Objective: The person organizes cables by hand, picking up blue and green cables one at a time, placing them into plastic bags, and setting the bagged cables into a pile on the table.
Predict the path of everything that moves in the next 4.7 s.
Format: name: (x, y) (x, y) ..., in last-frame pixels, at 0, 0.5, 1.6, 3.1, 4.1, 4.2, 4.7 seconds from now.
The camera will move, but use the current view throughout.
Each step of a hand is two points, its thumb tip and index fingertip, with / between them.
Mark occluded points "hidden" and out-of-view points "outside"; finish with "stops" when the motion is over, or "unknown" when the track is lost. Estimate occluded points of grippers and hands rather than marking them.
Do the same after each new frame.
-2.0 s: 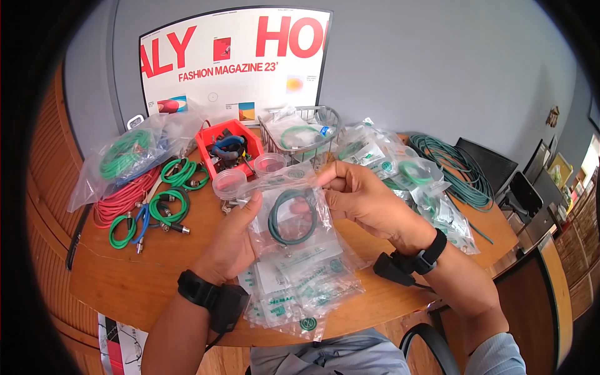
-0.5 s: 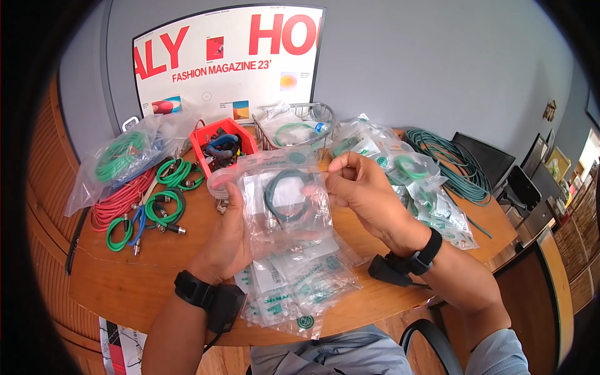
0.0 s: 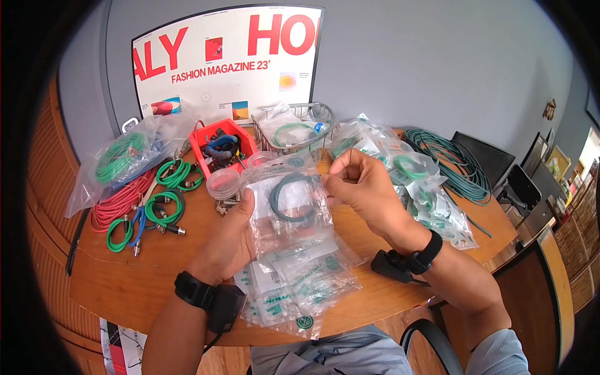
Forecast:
clear bag with dark teal coiled cable: (290, 202) (288, 206) (280, 227) (354, 193) hidden hidden hidden
clear plastic bag with white label: (305, 272) (305, 272) (305, 272) (305, 272) (305, 272) (305, 272) (284, 242)
left hand: (247, 182)/(288, 185) (241, 179)/(286, 180) (273, 218)/(279, 200) (283, 220)/(296, 213) (262, 203)/(271, 198) (263, 205)/(271, 200) (269, 213)/(274, 207)
right hand: (325, 179)/(332, 176) (325, 188)/(330, 183) (307, 213)/(301, 205) (366, 188)/(364, 172) (299, 205)/(288, 191) (295, 247)/(286, 210) (312, 215)/(312, 204)

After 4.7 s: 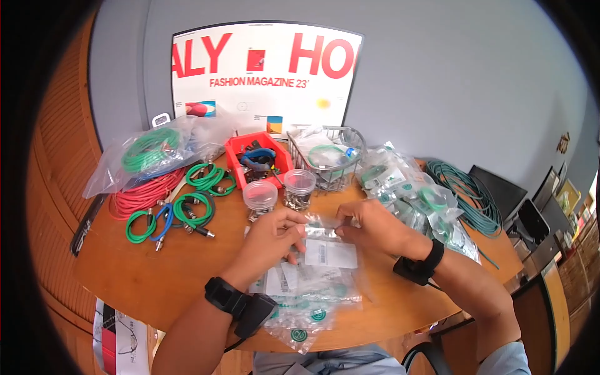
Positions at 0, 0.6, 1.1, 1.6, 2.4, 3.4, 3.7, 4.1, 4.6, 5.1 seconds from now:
green coiled cable: (194, 209) (194, 209) (194, 209) (180, 205) (349, 170) (373, 250) (352, 234) (352, 245) (337, 247) (323, 248)
clear plastic bag with white label: (328, 257) (326, 226) (329, 259) (315, 270) (317, 228) (318, 224) (316, 219) (325, 242) (316, 239) (311, 234)
left hand: (304, 228)/(307, 223) (313, 234)/(317, 223) (315, 240)/(311, 242) (304, 243)/(301, 232) (311, 230)/(308, 230) (315, 230)/(315, 225) (324, 239)/(325, 219) (300, 206)/(331, 210) (324, 248)/(328, 220) (319, 239)/(322, 207)
right hand: (342, 235)/(342, 224) (346, 196)/(345, 195) (196, 198)/(194, 190) (192, 213)/(196, 201) (377, 148)/(354, 136) (372, 225)/(370, 221) (359, 207)/(360, 208) (347, 216)/(361, 209) (330, 200)/(343, 196) (339, 223)/(349, 210)

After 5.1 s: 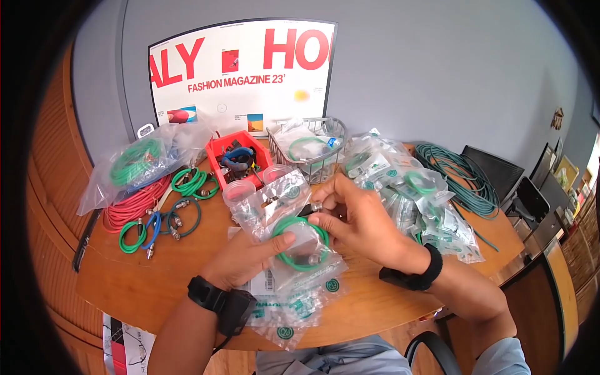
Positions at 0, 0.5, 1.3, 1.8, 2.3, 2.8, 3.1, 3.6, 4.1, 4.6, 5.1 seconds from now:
green coiled cable: (301, 243) (293, 247) (281, 247) (312, 240) (374, 214) (379, 210) stops
clear plastic bag with white label: (289, 230) (284, 231) (278, 230) (300, 224) (365, 204) (372, 199) stops
clear Neutrik bag with barcode label: (295, 284) (295, 284) (295, 284) (295, 284) (295, 284) (295, 284) (298, 258) (321, 217) (305, 213) (308, 224) (308, 229)
left hand: (293, 234)/(298, 202) (286, 221)/(296, 203) (256, 195)/(290, 194) (288, 222)/(289, 199) (279, 216)/(286, 205) (273, 211)/(281, 211) (261, 199)/(274, 217) (268, 201)/(277, 223) (278, 213)/(283, 213) (286, 222)/(291, 217) (293, 230)/(293, 224)
right hand: (314, 217)/(323, 202) (304, 250)/(303, 212) (307, 245)/(304, 214) (331, 241)/(332, 230) (388, 214)/(389, 211) (323, 254)/(314, 230) (316, 259)/(300, 224) (339, 214)/(330, 169) (333, 214)/(322, 170) (326, 233)/(311, 182) (322, 237)/(314, 178)

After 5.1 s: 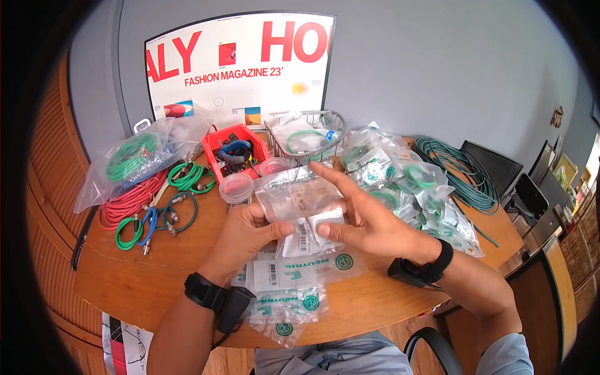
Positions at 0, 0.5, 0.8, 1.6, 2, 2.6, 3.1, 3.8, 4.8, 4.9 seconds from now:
clear Neutrik bag with barcode label: (307, 223) (305, 223) (305, 212) (307, 256) (309, 192) (312, 201) (313, 203) (300, 262) (283, 253) (280, 255)
left hand: (291, 224)/(291, 218) (292, 223)/(292, 221) (288, 222)/(290, 218) (297, 237)/(299, 234) (264, 192)/(290, 200) (282, 208)/(285, 193) (285, 221)/(283, 200) (290, 220)/(303, 219) (288, 221)/(295, 222) (288, 219)/(296, 221)
right hand: (322, 231)/(313, 170) (326, 224)/(319, 167) (347, 199)/(337, 150) (318, 251)/(282, 245) (326, 206)/(303, 182) (317, 215)/(305, 198) (314, 219)/(303, 197) (316, 247)/(301, 236) (327, 228)/(296, 201) (328, 228)/(295, 202)

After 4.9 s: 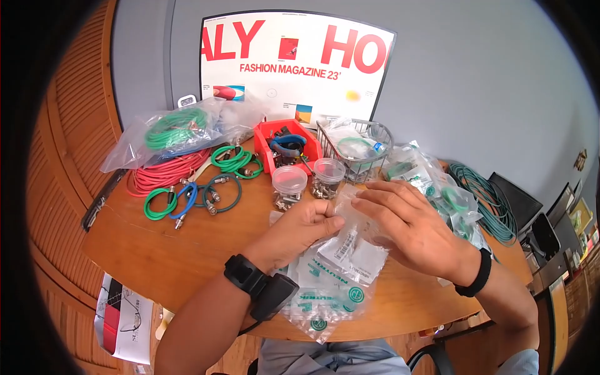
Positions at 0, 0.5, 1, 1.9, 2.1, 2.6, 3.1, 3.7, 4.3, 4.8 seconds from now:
clear Neutrik bag with barcode label: (350, 247) (364, 249) (351, 251) (347, 260) (350, 244) (352, 227) (351, 226) (359, 227) (363, 240) (353, 237)
green coiled cable: (230, 158) (230, 158) (230, 158) (233, 168) (230, 134) (406, 195) (401, 226) (400, 226) (392, 234) (404, 228)
left hand: (344, 217)/(348, 221) (354, 233)/(356, 223) (339, 231)/(341, 216) (341, 229)/(340, 212) (339, 231)/(342, 211) (340, 218)/(345, 201) (342, 220)/(345, 197) (347, 225)/(349, 200) (356, 232)/(356, 213) (333, 201)/(347, 203)
right hand: (384, 231)/(362, 202) (376, 228)/(360, 207) (285, 192)/(274, 184) (238, 175)/(240, 163) (230, 135)/(235, 125) (405, 174)/(407, 172) (398, 209)/(401, 207) (391, 211)/(403, 208) (385, 229)/(389, 217) (392, 217)/(398, 207)

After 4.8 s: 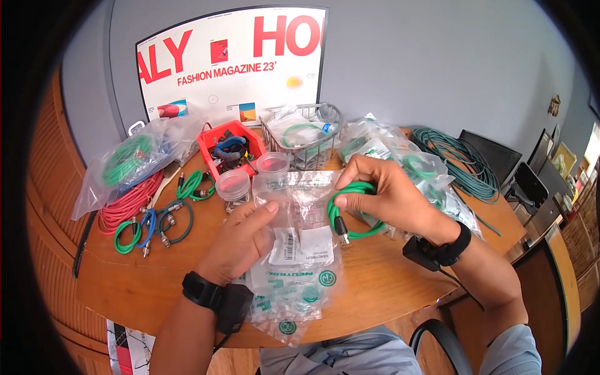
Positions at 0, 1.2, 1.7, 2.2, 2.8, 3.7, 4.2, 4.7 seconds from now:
clear Neutrik bag with barcode label: (300, 232) (301, 241) (298, 240) (281, 231) (286, 240) (301, 228) (302, 214) (310, 239)
green coiled cable: (356, 211) (348, 226) (325, 224) (308, 220) (318, 237) (315, 225) (317, 214) (319, 234)
left hand: (270, 199)/(288, 198) (285, 221)/(301, 208) (293, 232)/(297, 211) (281, 218)/(286, 188) (289, 227)/(292, 196) (268, 192)/(299, 194) (266, 193)/(281, 197) (297, 224)/(304, 204)
right hand: (339, 203)/(343, 190) (345, 206)/(338, 202) (313, 213)/(317, 201) (322, 214)/(313, 200) (332, 233)/(312, 213) (337, 211)/(333, 196) (340, 204)/(336, 184) (335, 219)/(332, 218)

